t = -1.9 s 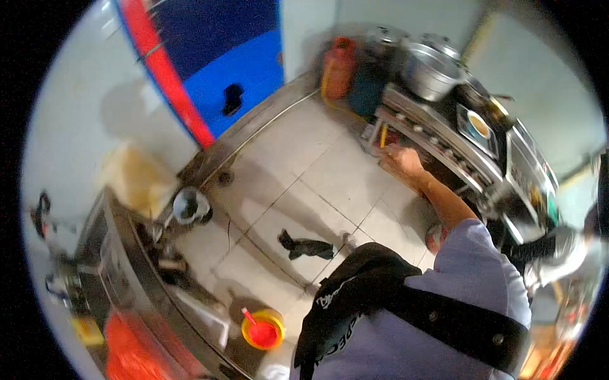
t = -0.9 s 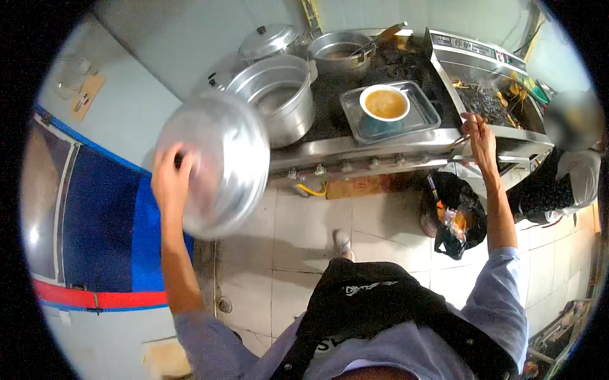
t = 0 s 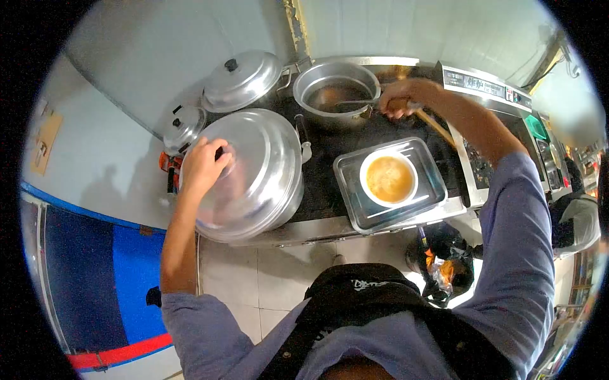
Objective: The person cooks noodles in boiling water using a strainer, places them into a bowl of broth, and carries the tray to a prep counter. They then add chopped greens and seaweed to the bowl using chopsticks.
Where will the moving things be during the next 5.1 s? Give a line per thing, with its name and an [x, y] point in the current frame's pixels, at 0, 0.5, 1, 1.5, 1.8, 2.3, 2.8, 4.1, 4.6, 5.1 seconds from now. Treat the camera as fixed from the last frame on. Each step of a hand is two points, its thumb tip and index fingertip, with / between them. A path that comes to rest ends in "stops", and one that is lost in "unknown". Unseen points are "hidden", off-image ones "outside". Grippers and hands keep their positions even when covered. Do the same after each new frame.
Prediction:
medium aluminium pot lid: [241, 81] [241, 81] [241, 81] [241, 81] [241, 81] [241, 81] [241, 81] [241, 81] [244, 68] [334, 81]
long metal ladle: [371, 102] [383, 93] [439, 97] [463, 179] [457, 208] [468, 200] [465, 163] [405, 93] stops
pair of wooden chopsticks: [433, 125] [465, 138] [516, 159] [537, 239] [514, 264] [514, 253] [538, 245] [355, 39] [278, 36] [376, 55]
left hand: [229, 156]/[224, 145] [224, 184]/[212, 163] [305, 239]/[304, 227] [335, 246]/[336, 237] [338, 248]/[339, 240] [340, 246]/[341, 239] [333, 240]/[333, 233] [297, 251]/[296, 246] [272, 269]/[271, 265] [283, 258]/[283, 254]
right hand: [386, 109]/[393, 109] [408, 104]/[415, 108] [491, 132]/[483, 125] [524, 237]/[517, 218] [501, 265]/[503, 252] [508, 263]/[510, 251] [525, 232]/[523, 224] [305, 65]/[306, 57] [238, 54]/[240, 46] [329, 63]/[329, 55]

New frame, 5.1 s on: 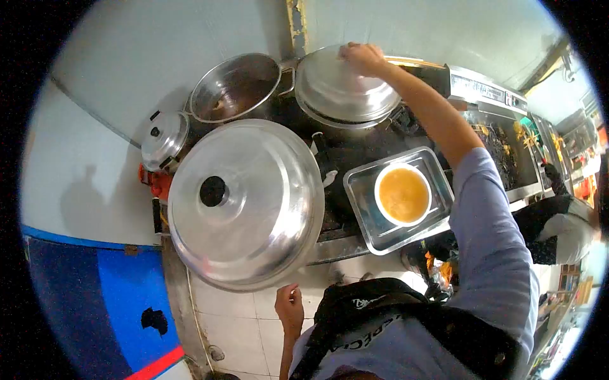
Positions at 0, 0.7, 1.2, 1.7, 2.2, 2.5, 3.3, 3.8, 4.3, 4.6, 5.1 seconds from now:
medium aluminium pot lid: [346, 85] [344, 99] [344, 99] [344, 99] [344, 99] [344, 99] hidden hidden hidden hidden hidden
pair of wooden chopsticks: [400, 61] [457, 166] [473, 176] [456, 205] [483, 228] [505, 287] [515, 367] [540, 349] [559, 320] [567, 309] [571, 300]
rectangular steel tray: [400, 200] [400, 200] [400, 200] [396, 199] [429, 226] [463, 280] [508, 344] [538, 327] [557, 299] [566, 289] [571, 282]
white bowl of noodle soup: [402, 195] [402, 195] [402, 195] [401, 194] [438, 222] [473, 280] [518, 342] [546, 324] [563, 297] [572, 287] [576, 279]
left hand: [297, 290]/[297, 286] [348, 257]/[348, 247] [360, 229]/[351, 220] [364, 215]/[353, 208] [396, 237]/[391, 228] [438, 289]/[437, 278] [512, 327]/[514, 321] [545, 308]/[546, 305] [563, 283]/[563, 281] [572, 273]/[573, 272] [577, 266]/[577, 265]
right hand: [345, 65]/[343, 56] [420, 182]/[419, 167] [467, 178]/[464, 176] [444, 187]/[449, 191] [478, 229]/[480, 234] [500, 289]/[500, 292] [515, 364]/[511, 368] [539, 347]/[536, 350] [559, 317]/[556, 321] [568, 306]/[565, 309] [573, 295]/[572, 298]

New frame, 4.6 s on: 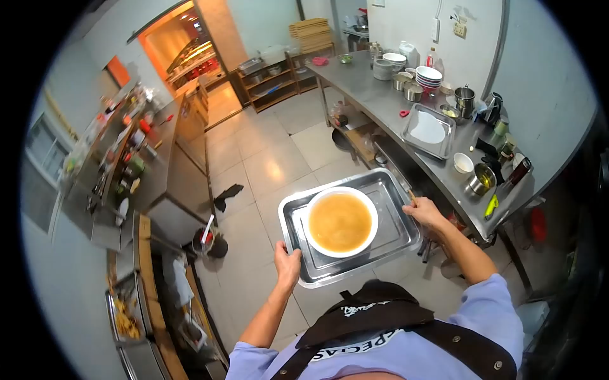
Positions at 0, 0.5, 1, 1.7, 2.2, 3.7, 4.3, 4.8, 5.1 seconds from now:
pair of wooden chopsticks: [415, 201] [369, 120] [345, 87] [342, 76] [343, 72] [334, 56] [327, 57] [328, 66] [324, 50]
rectangular steel tray: [349, 228] [319, 121] [317, 81] [330, 71] stops
white bowl of noodle soup: [341, 222] [312, 116] [315, 77] [329, 68] [331, 66] stops
left hand: [297, 253]/[292, 248] [281, 130]/[280, 126] [294, 80]/[293, 78] [315, 67]/[315, 66] [319, 62]/[319, 61] [323, 51]/[325, 51] [329, 52]/[332, 52] [332, 53]/[335, 55] [337, 55]/[337, 56]
right hand: [404, 210]/[413, 214] [355, 114]/[361, 118] [341, 82]/[343, 83] [342, 73]/[342, 75] [342, 70]/[342, 74] [338, 52]/[340, 55] [330, 55]/[329, 58] [328, 64]/[327, 65] [326, 46]/[326, 50]

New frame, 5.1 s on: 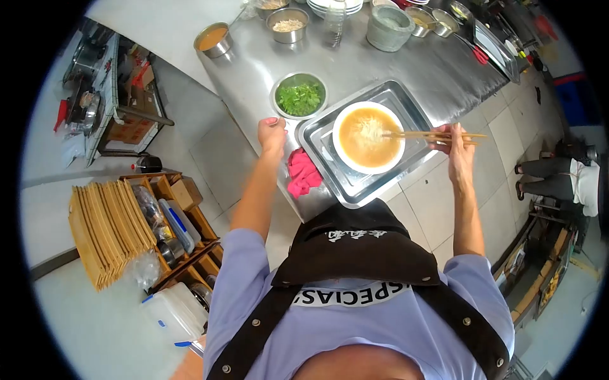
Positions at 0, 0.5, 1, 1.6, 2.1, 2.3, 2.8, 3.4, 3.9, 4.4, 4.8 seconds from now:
pair of wooden chopsticks: [433, 136] [359, 83] [361, 79] [427, 118] [354, 149] [285, 124] [120, 94] [142, 1] outside outside outside
pinch of chopped greens: hidden [307, 103] [308, 90] [364, 129] [364, 129] [364, 129] [364, 129] hidden hidden hidden hidden
left hand: [283, 120]/[279, 120] [290, 116]/[284, 116] [287, 120]/[281, 119] [247, 185]/[246, 183] [179, 230]/[181, 228] [155, 220]/[156, 218] [108, 130]/[111, 128] [108, 57]/[110, 56] [131, 14]/[132, 14] [134, 0]/[135, 1] outside
right hand: [458, 123]/[443, 128] [365, 72]/[352, 72] [367, 68]/[357, 68] [420, 111]/[412, 108] [369, 131]/[371, 123] [278, 108]/[290, 99] [116, 82]/[119, 81] outside/[142, 2] outside outside outside

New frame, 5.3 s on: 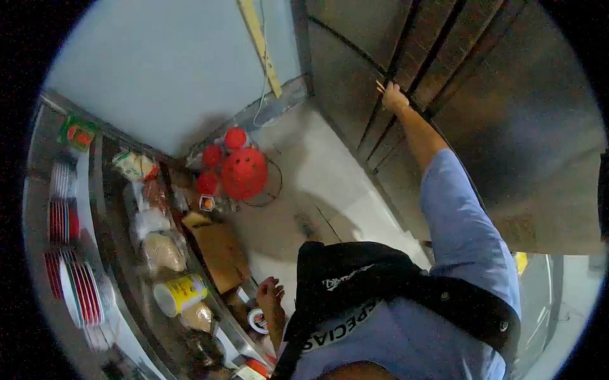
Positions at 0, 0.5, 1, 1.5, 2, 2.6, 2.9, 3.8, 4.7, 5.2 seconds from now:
pair of wooden chopsticks: [383, 89] [314, 110] [341, 132] [346, 115] [350, 139] [436, 294] outside outside hidden hidden
steel refrigerator door: [344, 81] [314, 84] [273, 108] [260, 117] [276, 108] [355, 95] [336, 74] hidden hidden hidden
round steel seaweed container: hidden hidden hidden hidden [337, 115] [427, 271] [449, 359] outside outside outside
clear plastic wrap: hidden hidden hidden hidden [337, 113] [425, 270] [448, 357] outside outside outside
left hand: [267, 280]/[270, 279] [283, 100]/[282, 102] [229, 93]/[222, 94] [206, 120]/[197, 121] [227, 103]/[218, 103] [391, 141]/[383, 124] [413, 109]/[404, 113] outside outside outside
right hand: [385, 93]/[389, 88] [317, 113]/[313, 99] [344, 105]/[344, 108] [359, 93]/[362, 93] [344, 120]/[346, 120] [436, 294]/[433, 298] [442, 374]/[439, 372] outside unknown

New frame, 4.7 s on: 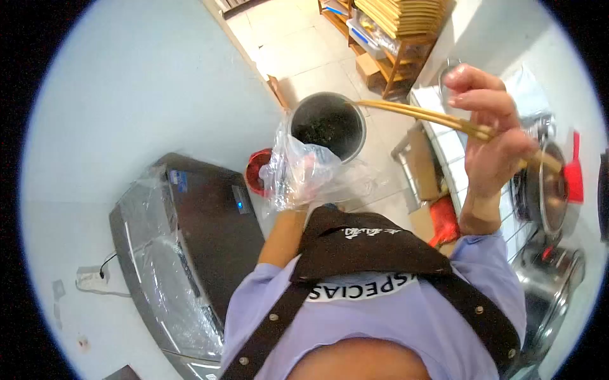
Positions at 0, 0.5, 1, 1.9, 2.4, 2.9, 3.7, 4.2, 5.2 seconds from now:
pair of wooden chopsticks: [447, 122] outside outside outside outside outside [163, 6] [167, 8] [174, 8]
round steel seaweed container: [326, 129] [306, 15] outside [211, 1] [202, 11] [188, 17] [179, 22] [185, 23] [189, 32]
clear plastic wrap: [306, 174] [298, 39] [275, 1] [224, 0] [219, 4] [204, 11] [195, 15] [201, 13] [209, 18]
clump of seaweed strips: hidden hidden outside [211, 2] [200, 12] [187, 19] [161, 18] [167, 20] [180, 20]
left hand: [304, 159]/[312, 161] [290, 31]/[296, 32] outside outside/[212, 7] [210, 6]/[208, 12] [195, 13]/[194, 20] [186, 19]/[188, 20] [196, 18]/[192, 19] [206, 21]/[201, 22]
right hand: [534, 150]/[456, 102] outside outside outside outside outside/[182, 4] outside/[161, 3] [164, 3]/[165, 7] [170, 8]/[171, 11]

